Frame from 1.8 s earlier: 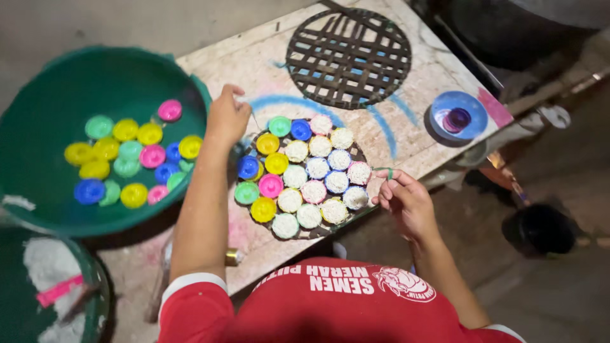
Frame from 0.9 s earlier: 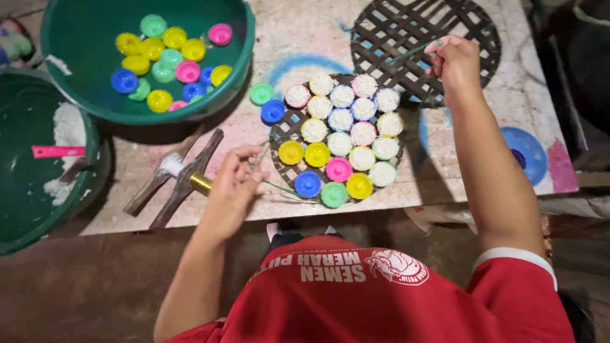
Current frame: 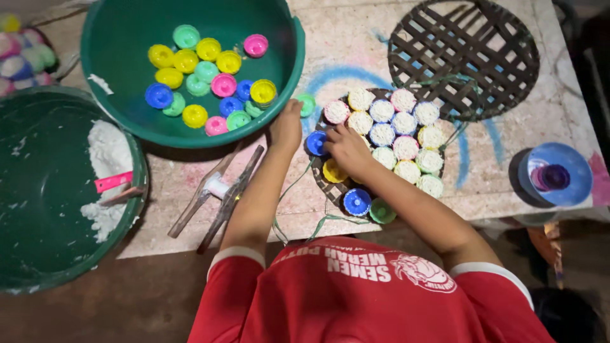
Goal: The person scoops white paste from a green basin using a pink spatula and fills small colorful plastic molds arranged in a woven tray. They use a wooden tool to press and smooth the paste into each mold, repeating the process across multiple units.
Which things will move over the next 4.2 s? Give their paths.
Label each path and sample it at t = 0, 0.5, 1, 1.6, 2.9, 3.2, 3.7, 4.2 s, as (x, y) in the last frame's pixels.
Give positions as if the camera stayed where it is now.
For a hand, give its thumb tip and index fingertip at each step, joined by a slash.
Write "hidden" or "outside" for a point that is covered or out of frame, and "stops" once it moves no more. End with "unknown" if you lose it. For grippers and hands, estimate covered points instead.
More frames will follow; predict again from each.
wooden dough press with brass nozzle: (221, 192) (221, 192) (221, 192) (221, 192) (391, 212) (475, 202) (496, 186) (378, 185)
blue plastic mold: (356, 201) (356, 201) (356, 201) (356, 201) hidden (357, 201) (259, 109) (207, 94)
green plastic mold: (305, 104) (311, 122) (326, 133) (323, 129) stops
blue plastic mold: (317, 143) (328, 154) stops
left hand: (294, 115)/(300, 103) (304, 132)/(306, 131) (315, 144)/(321, 129) (273, 188)/(255, 163) (359, 224)/(369, 205) (356, 220)/(365, 181) (278, 128)/(254, 91) (307, 134)/(344, 116)
right hand: (330, 152)/(325, 147) (396, 185)/(388, 172) (411, 189)/(402, 178) (346, 212)/(354, 175) (456, 270)/(408, 244) (447, 255)/(441, 220) (466, 240)/(461, 193) (427, 200)/(401, 223)

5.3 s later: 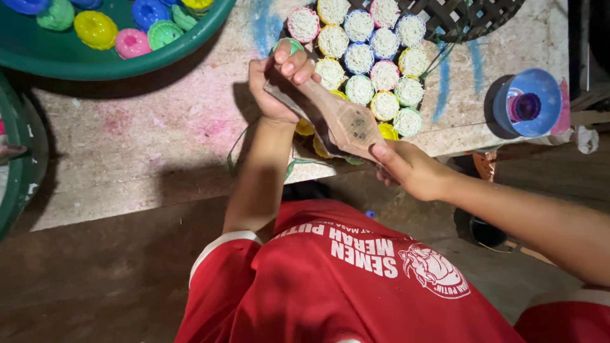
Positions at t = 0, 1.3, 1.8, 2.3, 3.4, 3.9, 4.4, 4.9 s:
wooden dough press with brass nozzle: (343, 124) (368, 108) (393, 96) (373, 89) (352, 76) (355, 75) (371, 75) (415, 63)
left hand: (269, 61)/(279, 64) (291, 34)/(317, 34) (301, 141)/(319, 119) (275, 23)/(305, 37) (273, 20)/(284, 33) (277, 14)/(288, 30) (291, 34)/(322, 41) (296, 121)/(310, 84)
right hand: (380, 145)/(374, 167) (398, 126)/(395, 150) (417, 121)/(404, 141) (404, 92)/(407, 133) (380, 84)/(386, 105) (385, 83)/(390, 103) (400, 84)/(401, 110) (426, 96)/(421, 93)

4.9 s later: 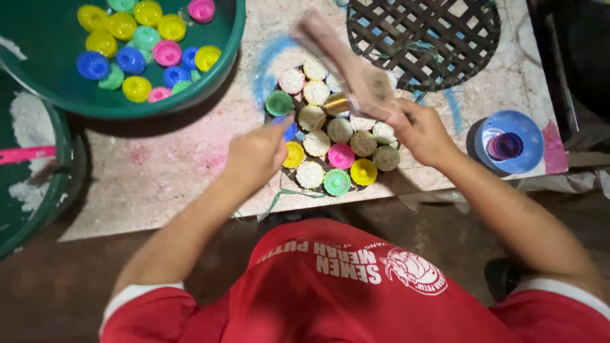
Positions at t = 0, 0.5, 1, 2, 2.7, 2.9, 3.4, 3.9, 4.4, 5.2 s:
wooden dough press with brass nozzle: (367, 88) (281, 320) outside outside outside outside outside outside outside outside
wooden scooping stick: (48, 172) (48, 172) (48, 172) (51, 202) (14, 228) (2, 176) outside outside outside outside
left hand: (286, 139)/(296, 109) (296, 301)/(290, 311) outside outside outside outside outside outside outside outside
right hand: (387, 117)/(388, 118) (335, 321)/(319, 250) (38, 334)/(44, 285) outside outside outside outside outside outside outside

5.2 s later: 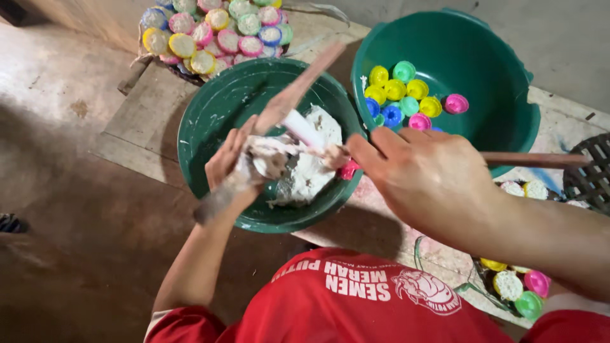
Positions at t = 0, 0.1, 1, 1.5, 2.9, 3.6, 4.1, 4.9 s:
wooden dough press with brass nozzle: (262, 148) (272, 147) (235, 122) (231, 111) outside (562, 251) (547, 243) (544, 241)
wooden scooping stick: (467, 158) (448, 153) (310, 176) (312, 175) (331, 167) stops
left hand: (276, 160)/(260, 122) (280, 160)/(265, 115) (251, 125)/(230, 97) (248, 116)/(222, 92) (609, 293)/outside (506, 181)/(518, 188) (497, 182)/(504, 187) (499, 176)/(506, 182)
right hand: (383, 167)/(365, 148) (382, 167)/(368, 153) (316, 187)/(296, 160) (314, 179)/(301, 160) outside (595, 274)/(568, 311) (576, 264)/(564, 293) (570, 260)/(563, 294)

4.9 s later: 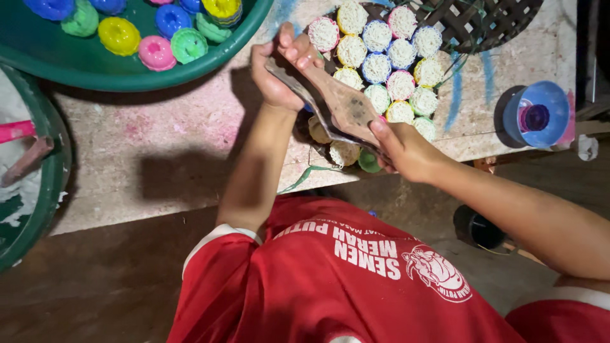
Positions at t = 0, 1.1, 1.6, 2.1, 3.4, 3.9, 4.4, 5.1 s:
wooden dough press with brass nozzle: (348, 111) (393, 89) (477, 95) (518, 127) (424, 110) (443, 106) (492, 99) outside
left hand: (270, 42)/(282, 47) (320, 111)/(326, 82) (376, 119)/(383, 112) (388, 127)/(392, 126) (378, 32)/(383, 54) (384, 49)/(404, 69) (386, 127)/(410, 105) outside/(377, 340)
right hand: (377, 121)/(383, 156) (418, 116)/(404, 136) (515, 133)/(455, 144) (548, 168)/(488, 154) (451, 130)/(443, 152) (467, 126)/(455, 150) (505, 131)/(481, 148) outside

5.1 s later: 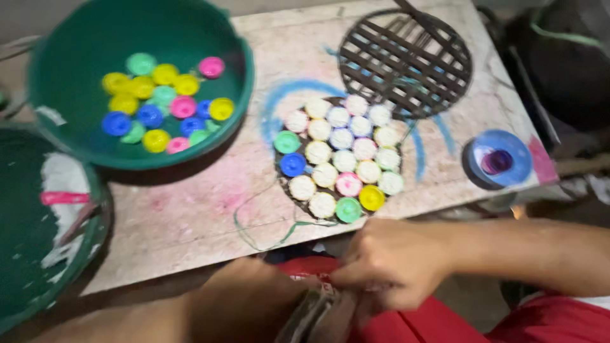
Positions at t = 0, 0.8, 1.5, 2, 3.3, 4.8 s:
wooden dough press with brass nozzle: (319, 314) outside outside outside outside outside
wooden scooping stick: (76, 224) (76, 224) (79, 238) (90, 234) (51, 208) (1, 212)
left hand: (307, 315)/(319, 302) outside outside outside outside outside
right hand: (371, 314)/(355, 287) outside (48, 261)/(34, 252) (49, 270)/(46, 262) outside outside

